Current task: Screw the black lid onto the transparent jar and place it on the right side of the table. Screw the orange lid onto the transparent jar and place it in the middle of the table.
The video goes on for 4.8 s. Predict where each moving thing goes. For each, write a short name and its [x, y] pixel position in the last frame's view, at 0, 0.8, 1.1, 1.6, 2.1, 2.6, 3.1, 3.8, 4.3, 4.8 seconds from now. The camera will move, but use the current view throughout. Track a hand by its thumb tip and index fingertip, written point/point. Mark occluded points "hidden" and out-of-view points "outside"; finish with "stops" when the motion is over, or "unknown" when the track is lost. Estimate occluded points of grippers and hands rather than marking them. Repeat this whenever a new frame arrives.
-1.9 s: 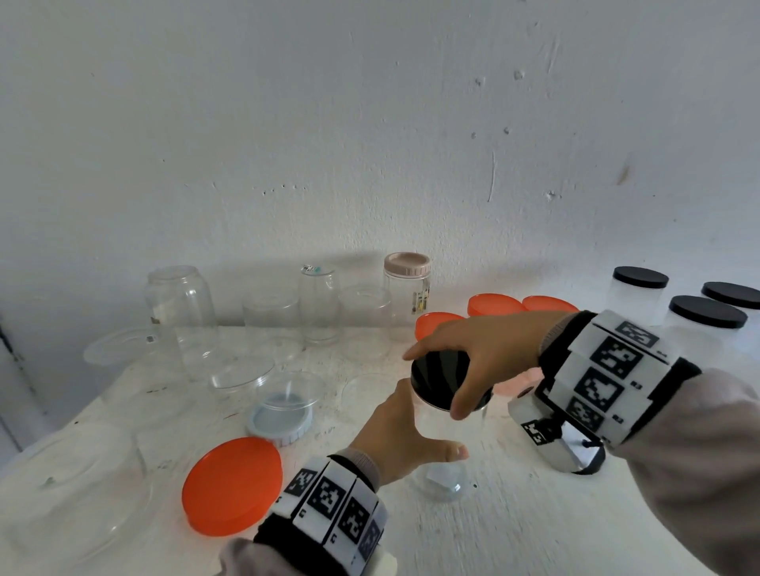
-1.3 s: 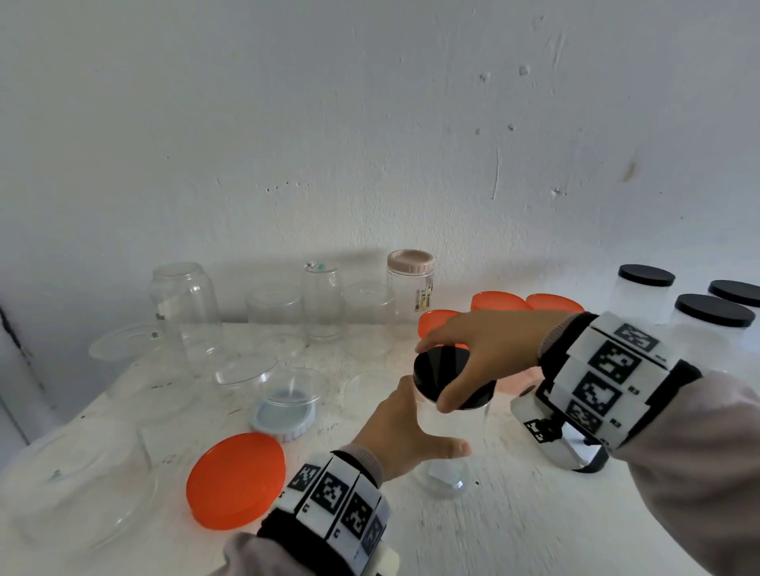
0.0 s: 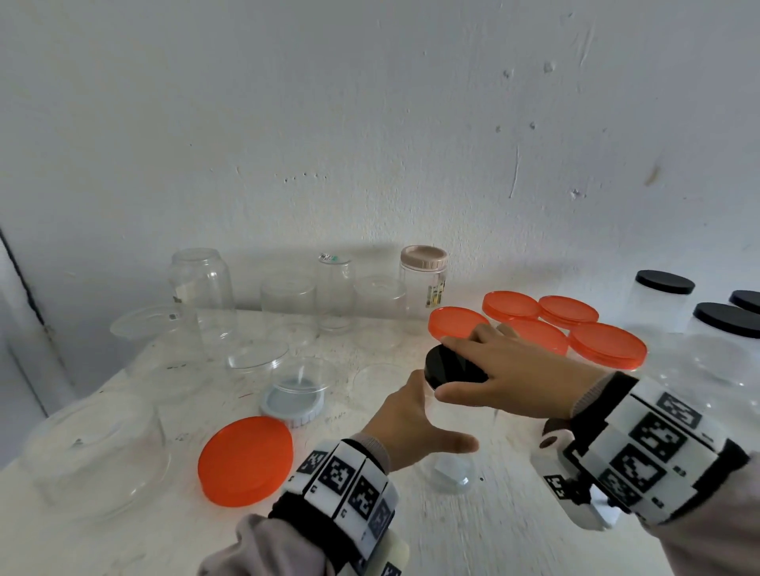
black lid: [457, 368] hidden hidden hidden hidden hidden hidden hidden [725, 346] [725, 346]
transparent jar: [452, 437] hidden hidden hidden hidden hidden hidden hidden [702, 396] [702, 396]
orange lid: [246, 460] [246, 460] [246, 460] [246, 460] [246, 460] [246, 460] [235, 464] [388, 395] [470, 381] [459, 387]
wide transparent jar: [97, 457] [97, 457] [97, 457] [155, 429] [194, 410] [222, 396] [159, 425] [268, 399] [400, 408] [410, 425]

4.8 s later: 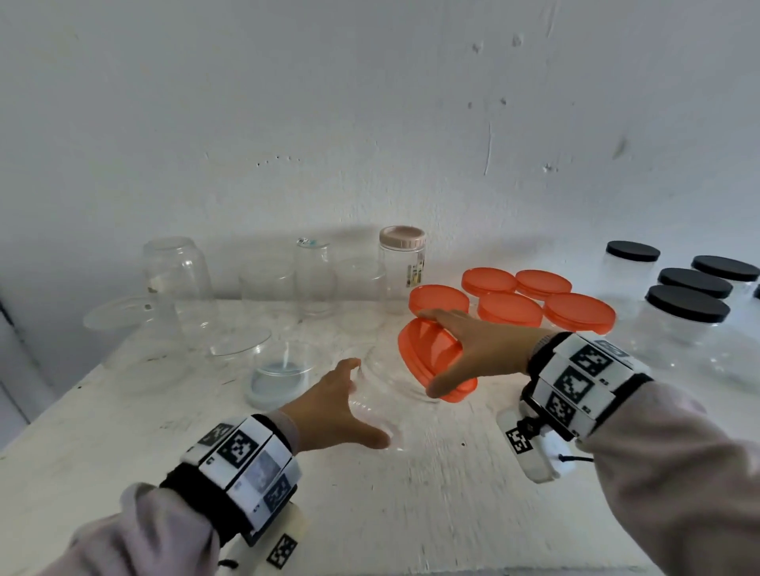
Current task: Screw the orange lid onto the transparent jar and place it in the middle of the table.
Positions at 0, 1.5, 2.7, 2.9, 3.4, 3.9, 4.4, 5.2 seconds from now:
orange lid: [437, 359] [401, 384] stops
wide transparent jar: [392, 398] [397, 428] stops
right hand: [423, 396]/[413, 311] [385, 421]/[366, 352] [372, 412]/[373, 347] [389, 414]/[361, 356] [382, 420]/[360, 358] [382, 419]/[359, 360] [378, 416]/[359, 359] [381, 420]/[361, 350]

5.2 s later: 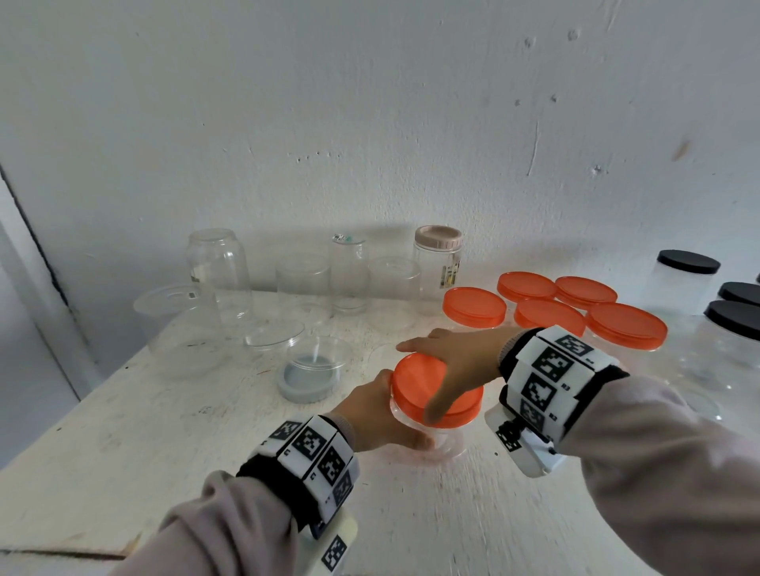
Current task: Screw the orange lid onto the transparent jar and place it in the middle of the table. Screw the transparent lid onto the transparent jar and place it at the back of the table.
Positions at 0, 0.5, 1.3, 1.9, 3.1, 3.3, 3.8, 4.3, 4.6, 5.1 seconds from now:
orange lid: [436, 388] [438, 390] [430, 390] [439, 379] [515, 345] [526, 340] stops
wide transparent jar: [430, 435] [433, 436] [434, 433] [464, 407] hidden hidden hidden hidden hidden hidden
transparent lid: hidden hidden [392, 358] [392, 358] [392, 358] [347, 343] [310, 342] [315, 342] [317, 323] [325, 311]
transparent cylindrical jar: [393, 293] [393, 293] [393, 293] [393, 293] [393, 293] [393, 293] [392, 296] [392, 303] [385, 300] [402, 318]
left hand: [433, 442]/[405, 376] [435, 443]/[407, 377] [437, 442]/[406, 375] [438, 447]/[408, 375] [406, 375]/[377, 335] [365, 347]/[344, 317] [316, 342]/[310, 319] [321, 342]/[316, 317] [319, 311]/[316, 302] [330, 294]/[308, 289]
right hand: [416, 423]/[396, 350] [420, 430]/[395, 355] [395, 404]/[410, 347] [401, 413]/[412, 344] [410, 290]/[427, 263] [376, 279]/[397, 257] [368, 273]/[384, 260] [368, 299]/[394, 259] [370, 316]/[403, 254] [422, 310]/[430, 324]

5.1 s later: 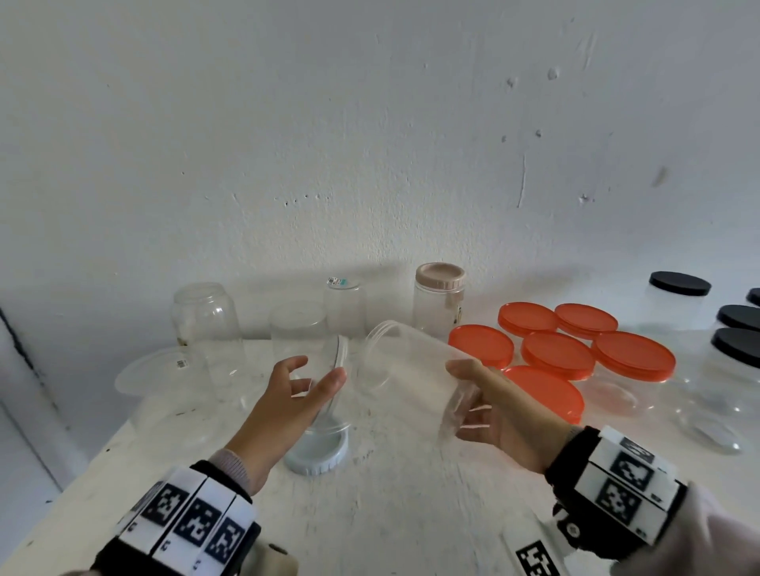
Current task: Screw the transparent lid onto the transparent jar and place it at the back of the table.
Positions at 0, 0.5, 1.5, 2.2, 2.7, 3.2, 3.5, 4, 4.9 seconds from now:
transparent lid: [331, 374] [353, 374] [428, 410] [443, 421] [432, 422] [437, 424] stops
transparent cylindrical jar: [416, 378] [421, 420] [435, 470] [434, 477] stops
left hand: [343, 368]/[311, 352] [360, 365]/[328, 349] [459, 445]/[399, 363] [477, 467]/[408, 358] [445, 491]/[432, 423] [447, 485]/[410, 408] stops
right hand: [442, 375]/[445, 381] [454, 426]/[451, 434] [443, 497]/[444, 402] [447, 501]/[447, 406] [429, 471]/[389, 379] [404, 467]/[401, 389] [413, 470]/[393, 393] [413, 471]/[396, 390] [406, 464]/[395, 388]

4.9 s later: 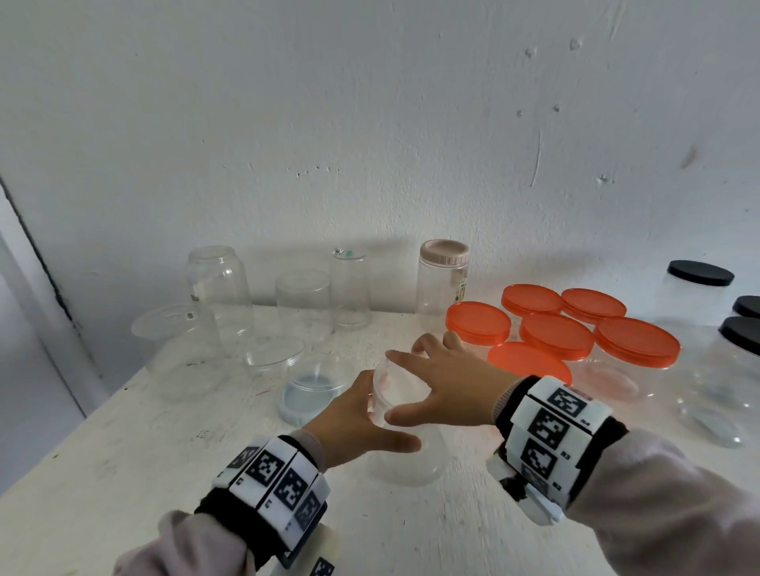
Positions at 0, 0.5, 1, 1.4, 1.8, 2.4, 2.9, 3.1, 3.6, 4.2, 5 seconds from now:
transparent lid: [414, 382] [410, 387] [411, 383] [418, 339] [415, 305] stops
transparent cylindrical jar: [411, 437] [408, 442] [404, 435] [410, 383] [407, 337] hidden hidden hidden hidden [413, 338] [413, 338]
transparent lid: [319, 372] [319, 372] [321, 373] [319, 364] [314, 362] [265, 321] [216, 331] [211, 334] [218, 339] [250, 335] [323, 338]
transparent cylindrical jar: [304, 308] [304, 308] [304, 308] [304, 308] [304, 308] [304, 308] [303, 307] [304, 307] [322, 306] [336, 364] [394, 391]
left hand: [422, 439]/[394, 367] [416, 444]/[397, 368] [349, 394]/[337, 351] [354, 388]/[328, 356] [349, 383]/[325, 344] [284, 343]/[279, 311] [236, 341]/[239, 327] [234, 350]/[236, 330] [239, 349]/[240, 329] [270, 334]/[260, 321] [347, 341]/[323, 316]
right hand: [382, 415]/[382, 349] [377, 406]/[390, 346] [380, 413]/[387, 346] [382, 361]/[395, 314] [385, 322]/[409, 282] [341, 293]/[352, 273] [274, 299]/[302, 268] [279, 301]/[305, 268] [295, 319]/[311, 262] [338, 366]/[373, 336] [392, 417]/[422, 382]

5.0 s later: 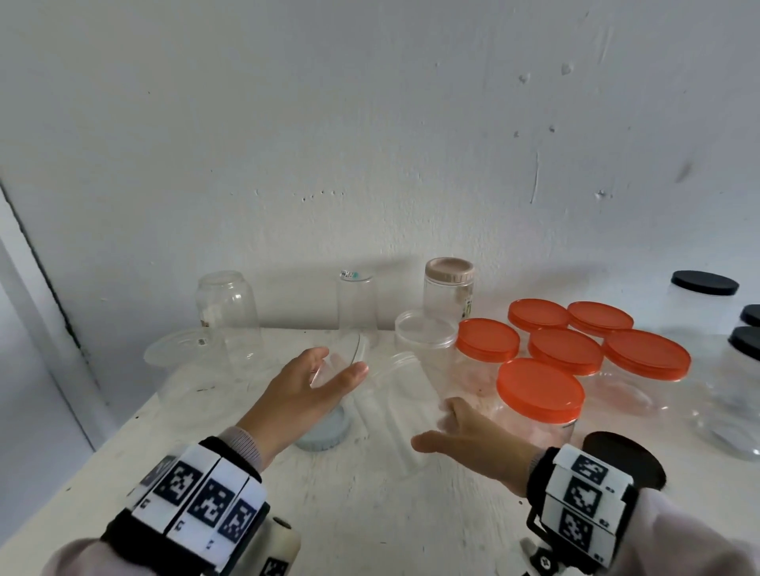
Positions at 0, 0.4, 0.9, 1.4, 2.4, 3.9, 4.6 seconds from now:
transparent lid: [337, 363] [376, 375] [425, 402] [426, 411] [411, 413] stops
transparent cylindrical jar: [406, 412] [417, 444] [418, 466] [417, 472] stops
left hand: [361, 365]/[333, 339] [415, 396]/[366, 343] [451, 444]/[411, 353] [454, 466]/[403, 346] [420, 480]/[399, 399] [421, 477]/[402, 402] [418, 481]/[396, 399]
right hand: [406, 440]/[434, 402] [423, 510]/[437, 414] [417, 487]/[427, 400] [424, 490]/[435, 392] [386, 462]/[373, 382] [380, 446]/[386, 379] [387, 445]/[397, 368]

